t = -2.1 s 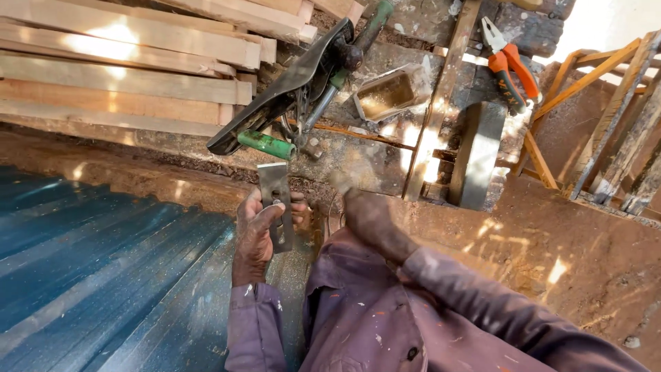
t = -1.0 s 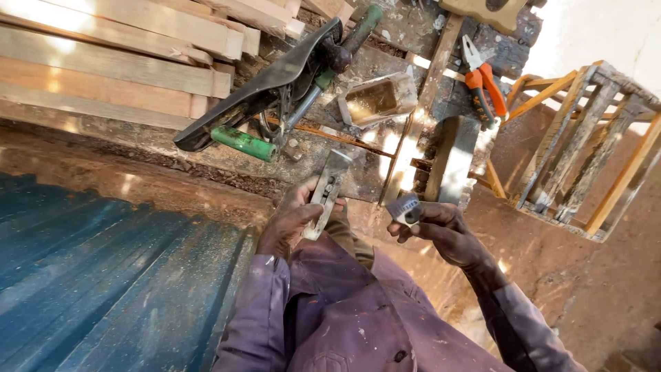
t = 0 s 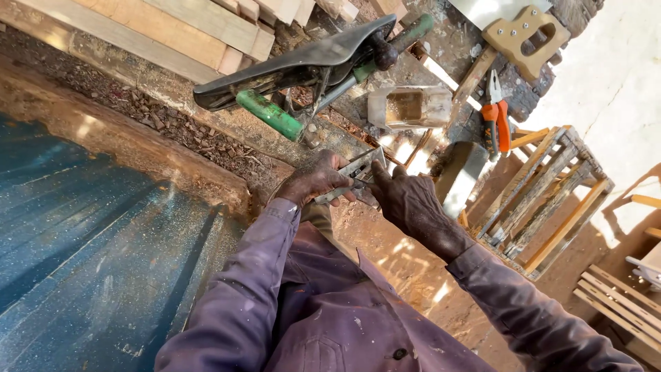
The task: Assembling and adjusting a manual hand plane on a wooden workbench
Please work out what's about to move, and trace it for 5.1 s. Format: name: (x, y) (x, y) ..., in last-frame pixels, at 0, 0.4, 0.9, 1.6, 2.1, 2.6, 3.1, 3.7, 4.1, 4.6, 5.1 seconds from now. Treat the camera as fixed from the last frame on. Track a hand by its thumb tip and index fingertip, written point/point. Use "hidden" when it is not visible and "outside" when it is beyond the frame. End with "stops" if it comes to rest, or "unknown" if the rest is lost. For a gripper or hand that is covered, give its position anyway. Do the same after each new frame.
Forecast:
slotted steel plane blade with chipbreaker: (351, 175) (350, 177) (350, 176) (350, 172) (350, 174) (347, 178) (365, 188) (403, 204) (434, 244) (483, 301) (571, 333)
silver metal lever cap: (368, 188) (365, 190) (365, 190) (362, 187) (394, 174) (397, 160) (390, 163) stops
left hand: (355, 185)/(360, 182) (352, 186)/(358, 185) (349, 184)/(355, 184) (345, 183)/(351, 183) (346, 181)/(349, 184) (348, 187)/(354, 184) (372, 198)/(375, 190) (388, 215)/(394, 212) (433, 258)/(440, 249) (493, 304)/(510, 283) (536, 347)/(597, 343)
right hand: (372, 189)/(377, 160) (368, 186)/(372, 163) (366, 189)/(372, 167) (358, 181)/(368, 171) (397, 169)/(397, 202) (386, 164)/(410, 172) (370, 190)/(377, 188) (408, 214)/(411, 215) (455, 262)/(449, 261) (498, 288)/(484, 270) (549, 331)/(547, 313)

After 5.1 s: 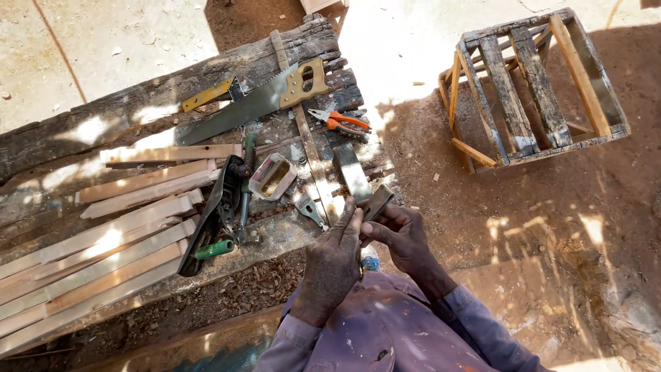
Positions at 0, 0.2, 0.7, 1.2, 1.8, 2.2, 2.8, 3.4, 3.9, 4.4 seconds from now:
slotted steel plane blade with chipbreaker: (371, 211) (377, 218) (375, 256) (333, 235) (320, 243) (324, 256) stops
left hand: (360, 238)/(365, 206) (371, 264)/(368, 216) (369, 219)/(371, 219) (319, 209)/(321, 206) (302, 243)/(304, 213) (298, 263)/(304, 229) (298, 270)/(306, 236) stops
right hand: (359, 222)/(358, 213) (375, 237)/(365, 218) (383, 265)/(371, 261) (340, 224)/(339, 243) (319, 233)/(331, 248) (327, 246)/(337, 257) (330, 247)/(337, 255) (324, 275)/(320, 243) stops

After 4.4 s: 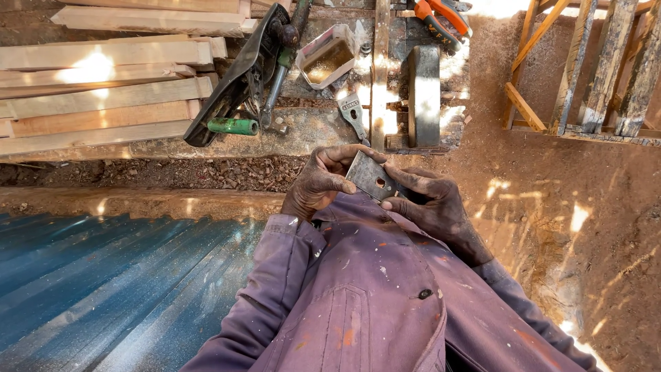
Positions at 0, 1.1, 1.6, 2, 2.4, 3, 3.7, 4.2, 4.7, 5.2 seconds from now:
slotted steel plane blade with chipbreaker: (384, 185) (384, 191) (383, 189) (390, 171) (395, 172) (398, 186) (388, 192) (391, 198) (387, 176) (393, 164)
left hand: (358, 195)/(373, 155) (356, 197)/(374, 159) (353, 190)/(374, 152) (384, 159)/(378, 149) (393, 155)/(386, 154) (387, 170)/(386, 166) (372, 174)/(373, 170) (376, 180)/(376, 176) (369, 179)/(384, 143) (379, 156)/(376, 166)
right hand: (380, 206)/(388, 170) (391, 178)/(388, 196) (387, 176)/(390, 195) (396, 155)/(398, 175) (402, 155)/(404, 180) (408, 180)/(406, 199) (402, 182)/(383, 193) (388, 207)/(375, 201) (387, 201)/(391, 180) (390, 172)/(413, 154)

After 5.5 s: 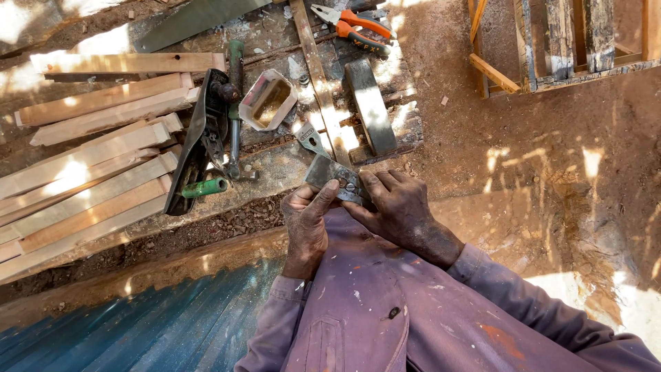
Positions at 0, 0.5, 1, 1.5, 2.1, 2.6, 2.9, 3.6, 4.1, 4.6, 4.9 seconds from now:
slotted steel plane blade with chipbreaker: (346, 186) (342, 191) (337, 189) (334, 184) (327, 181) (315, 180) (308, 178) (282, 182) (296, 179) (309, 176) (310, 173)
silver metal lever cap: (311, 141) (311, 141) (311, 141) (311, 141) (311, 141) (311, 141) (311, 141) (309, 140) (315, 138) (304, 159) (299, 173)
left hand: (336, 181)/(336, 190) (334, 181)/(335, 189) (334, 181)/(333, 194) (333, 178)/(334, 191) (334, 177)/(335, 189) (311, 183)/(315, 193) (295, 171)/(302, 184) (268, 163)/(278, 171) (293, 179)/(292, 160) (308, 176)/(314, 158) (307, 168)/(314, 158)
right hand: (344, 199)/(360, 174) (353, 193)/(354, 180) (349, 189)/(347, 192) (346, 176)/(357, 188) (340, 191)/(348, 190) (327, 188)/(335, 193) (322, 179)/(329, 189) (316, 153)/(331, 156) (329, 147)/(325, 161) (311, 155)/(322, 155) (308, 162)/(318, 165)

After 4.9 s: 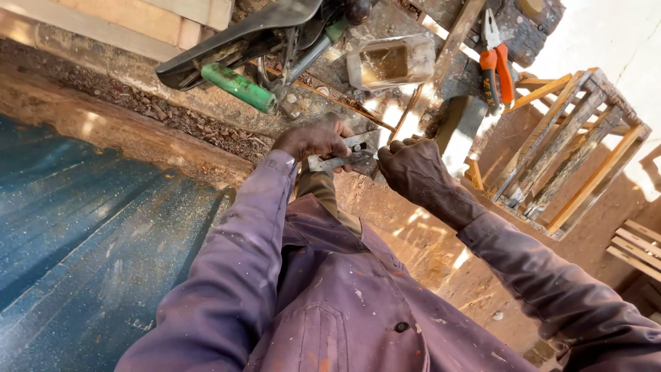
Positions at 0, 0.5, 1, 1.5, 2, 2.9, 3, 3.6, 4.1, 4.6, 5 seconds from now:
slotted steel plane blade with chipbreaker: (344, 152) (343, 151) (341, 149) (345, 151) (344, 152) (345, 148) (346, 148) (344, 148) (338, 154) (417, 195) (448, 217)
silver metal lever cap: (366, 162) (360, 161) (355, 159) (356, 157) (353, 154) (350, 152) (351, 153) (353, 152) (358, 157) (434, 238) (462, 241)
left hand: (348, 147)/(357, 141) (346, 155)/(351, 153) (344, 153)/(346, 155) (349, 143)/(354, 151) (352, 144)/(355, 151) (353, 145)/(355, 153) (351, 145)/(354, 154) (343, 147)/(349, 158) (345, 160)/(352, 159) (415, 203)/(415, 186) (447, 210)/(444, 202)
right hand: (382, 157)/(392, 170) (385, 152)/(390, 162) (379, 148)/(378, 155) (381, 154)/(383, 160) (367, 156)/(374, 161) (353, 149)/(375, 163) (354, 150)/(376, 164) (355, 150)/(378, 168) (362, 166)/(379, 164) (402, 237)/(402, 249) (430, 244)/(428, 244)

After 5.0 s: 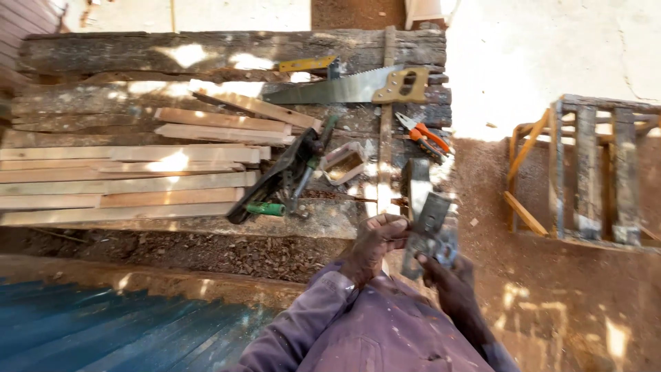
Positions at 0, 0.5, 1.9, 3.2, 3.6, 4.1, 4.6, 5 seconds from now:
slotted steel plane blade with chipbreaker: (426, 236) (446, 239) (460, 257) (407, 277) (404, 281) stops
silver metal lever cap: (445, 249) (471, 250) (489, 271) (452, 288) (433, 278) (425, 282) stops
black hand plane body with green handle: (277, 178) (293, 167) (307, 219) (383, 243) (388, 245) stops
left hand: (404, 225)/(406, 222) (281, 178)/(285, 167) (320, 254)/(288, 237) (377, 241)/(394, 233) (389, 238)/(398, 248) (420, 256)/(417, 236) (414, 256)/(413, 237) (413, 257)/(414, 232)
right hand: (422, 260)/(425, 263) (444, 261)/(451, 270) (460, 280)/(468, 289) (427, 305)/(429, 305) (411, 300)/(422, 313) (403, 298)/(420, 316) stops

